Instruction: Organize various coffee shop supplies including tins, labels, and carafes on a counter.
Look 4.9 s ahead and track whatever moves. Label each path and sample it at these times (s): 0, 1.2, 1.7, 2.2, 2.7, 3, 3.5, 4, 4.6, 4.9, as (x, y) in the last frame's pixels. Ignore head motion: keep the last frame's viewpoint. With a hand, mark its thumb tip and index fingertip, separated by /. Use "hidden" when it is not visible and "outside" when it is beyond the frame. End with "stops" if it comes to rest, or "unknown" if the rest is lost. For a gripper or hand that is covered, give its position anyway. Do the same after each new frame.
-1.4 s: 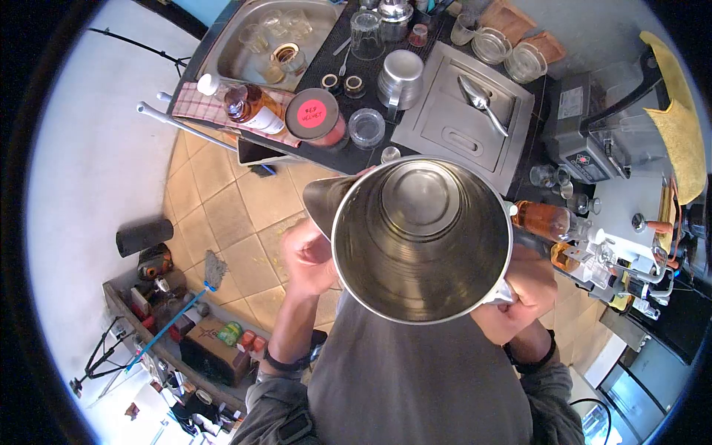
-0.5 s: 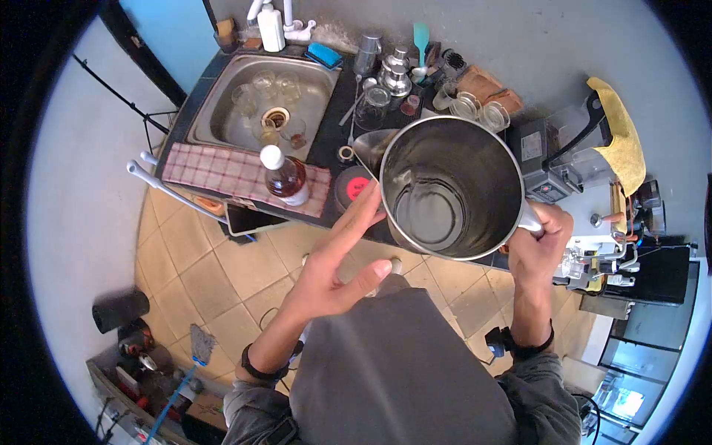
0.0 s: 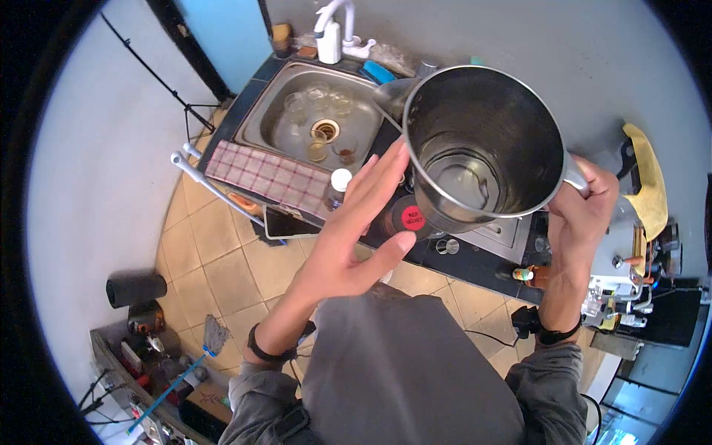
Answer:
stainless steel pitcher: (478, 150) (356, 63) (350, 68) (347, 76) (340, 78) (340, 81) (346, 83) (347, 72) (350, 76) (351, 77)
left hand: (405, 236)/(402, 150) (316, 90)/(333, 84) (312, 96)/(324, 86) (298, 106)/(310, 99) (289, 106)/(304, 101) (289, 108)/(301, 104) (292, 108)/(308, 105) (312, 99)/(327, 97) (319, 105)/(335, 107) (320, 106)/(338, 109)
right hand: (539, 180)/(542, 170) (385, 63)/(399, 65) (378, 67)/(393, 63) (377, 73)/(380, 68) (358, 72)/(370, 69) (357, 76)/(371, 72) (374, 84)/(380, 77) (367, 70)/(379, 65) stops

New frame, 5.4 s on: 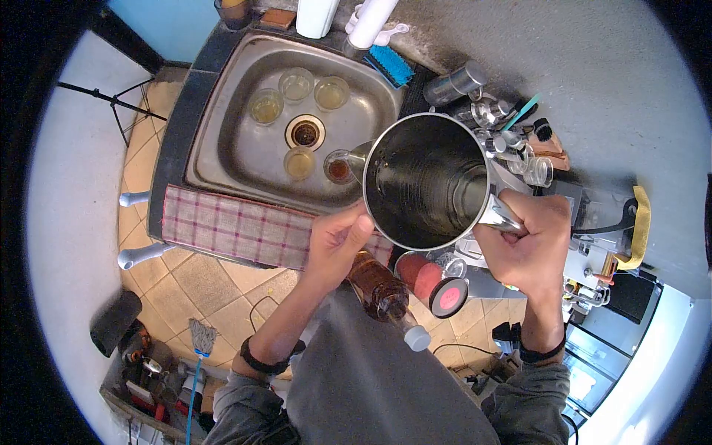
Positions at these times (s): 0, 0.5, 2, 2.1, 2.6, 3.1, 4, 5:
stainless steel pitcher: (429, 181) (429, 183) (434, 181) (439, 182) (475, 204) (511, 249) (548, 294) (549, 311)
left hand: (368, 218)/(384, 199) (366, 216)/(387, 207) (374, 220)/(383, 188) (376, 224)/(383, 185) (400, 258)/(399, 196) (413, 302)/(428, 242) (472, 382)/(530, 341) (511, 371)/(524, 361)
right hand: (483, 214)/(513, 229) (486, 216)/(502, 229) (491, 218)/(509, 230) (491, 220)/(512, 231) (519, 250)/(536, 232) (539, 282)/(555, 275) (564, 317)/(584, 313) (552, 331)/(555, 330)

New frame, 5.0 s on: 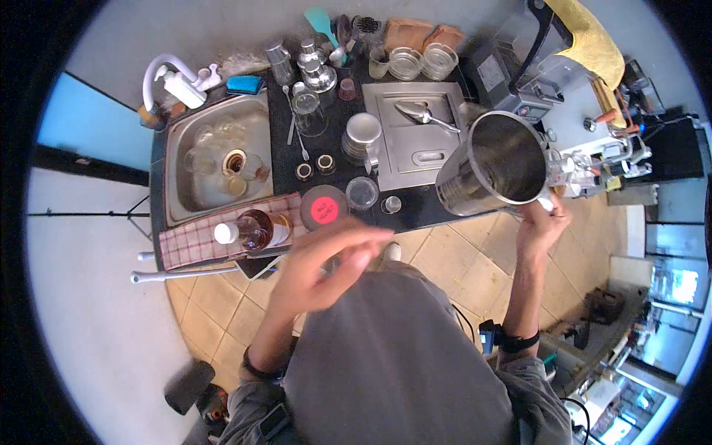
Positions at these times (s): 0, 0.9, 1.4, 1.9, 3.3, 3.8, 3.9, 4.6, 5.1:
stainless steel pitcher: (493, 167) (449, 180) (447, 180) (446, 192) stops
left hand: (364, 253)/(384, 229) (449, 200)/(428, 167) (451, 205)/(426, 165) (454, 202)/(436, 153) (504, 260)/(506, 260) (549, 260)/(546, 259) (569, 279)/(566, 279) (594, 300)/(591, 304) (594, 345)/(591, 347)
right hand: (528, 195)/(529, 190) (476, 197)/(483, 203) (477, 199)/(483, 204) (492, 224)/(501, 213) (499, 365)/(501, 357) (525, 371)/(523, 369) (531, 369)/(529, 366) (576, 372)/(573, 372) (594, 382)/(593, 383)

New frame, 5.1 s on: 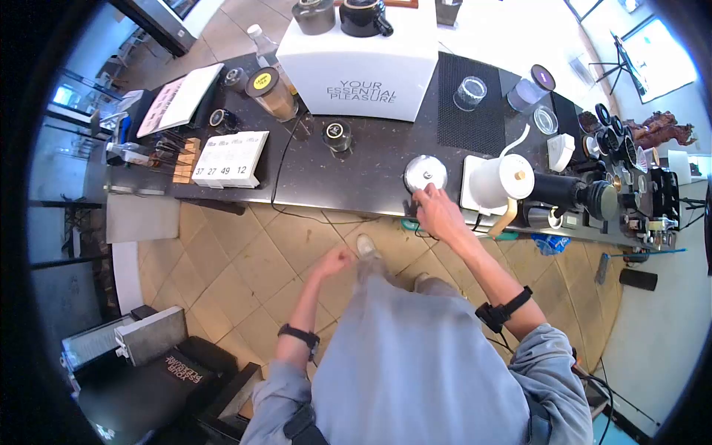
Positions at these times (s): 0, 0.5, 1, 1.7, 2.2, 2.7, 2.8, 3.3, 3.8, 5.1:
round steel lid with knob: (425, 175) (421, 175) (406, 167) (454, 270) (515, 382) (534, 411) (542, 413) (571, 422) (570, 440) outside
left hand: (348, 256)/(353, 248) (372, 226)/(377, 220) (377, 196)/(373, 162) (450, 301)/(458, 233) (508, 400)/(537, 375) (527, 423)/(550, 401) (535, 424)/(559, 401) (576, 428)/(579, 419) outside/(576, 439) outside
right hand: (423, 207)/(419, 196) (427, 176)/(428, 169) (418, 167)/(416, 160) (464, 274)/(459, 262) (520, 386)/(522, 373) (537, 419)/(539, 413) (544, 421)/(546, 416) (567, 431)/(569, 429) (566, 444)/(567, 444) outside

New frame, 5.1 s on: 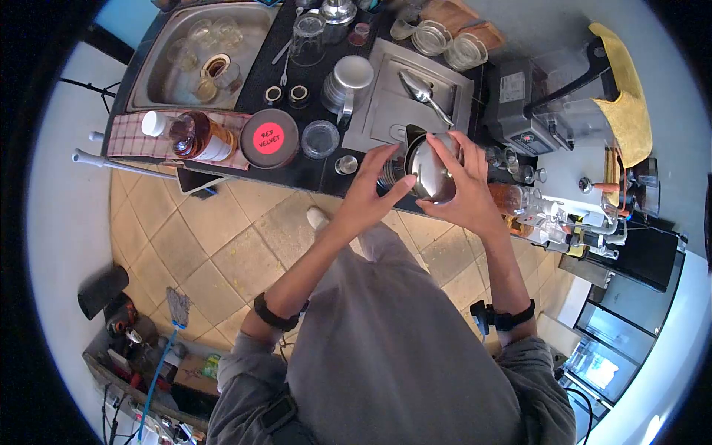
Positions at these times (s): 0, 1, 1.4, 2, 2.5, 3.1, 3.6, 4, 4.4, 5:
stainless steel pitcher: (409, 169) (412, 167) (411, 167) (418, 166) (424, 168) (414, 167) (432, 207) (411, 269) (398, 342) (406, 430)
round steel lid with knob: (433, 169) (432, 164) (431, 165) (435, 167) (436, 168) (432, 169) (454, 217) (431, 292) (413, 368) (413, 444)
left hand: (413, 178)/(401, 143) (420, 172)/(402, 136) (419, 172)/(403, 136) (418, 171)/(404, 135) (418, 169)/(403, 132) (417, 174)/(400, 135) (426, 243)/(400, 188) (417, 329)/(379, 303) (414, 388)/(377, 382) (427, 443)/outside
right hand: (427, 202)/(431, 138) (423, 195)/(427, 136) (417, 198)/(424, 138) (429, 180)/(441, 131) (457, 191)/(443, 204) (456, 191)/(442, 202) (480, 220)/(480, 243) (454, 283)/(464, 286) (429, 353)/(442, 345) (411, 444)/(421, 435)

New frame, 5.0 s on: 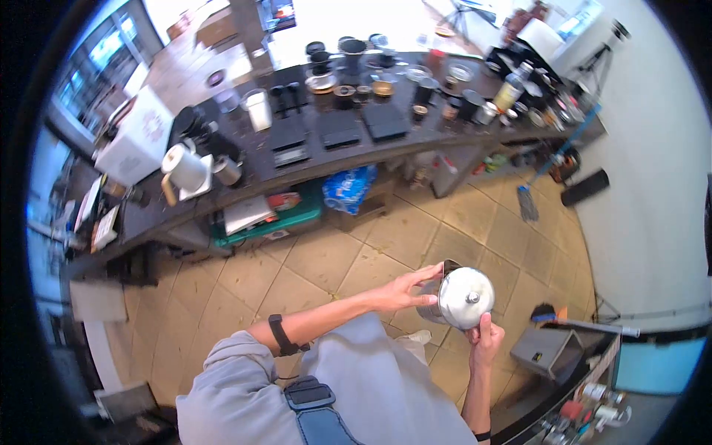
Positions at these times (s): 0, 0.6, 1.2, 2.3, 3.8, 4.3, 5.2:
stainless steel pitcher: (454, 298) (301, 213) (193, 259) (126, 185) (132, 179) (135, 178) (126, 177)
round steel lid with knob: (466, 297) (302, 208) (194, 256) (128, 179) (137, 176) (140, 177) (127, 174)
left hand: (436, 301)/(443, 262) (287, 229)/(268, 218) (184, 270)/(180, 263) (120, 185)/(124, 180) (127, 179)/(137, 168) (129, 181)/(138, 170) (123, 176)/(125, 170)
right hand: (488, 312)/(479, 337) (327, 209)/(345, 219) (208, 254)/(223, 258) (132, 185)/(137, 192) (141, 185)/(144, 193) (143, 187)/(148, 194) (124, 140)/(125, 140)

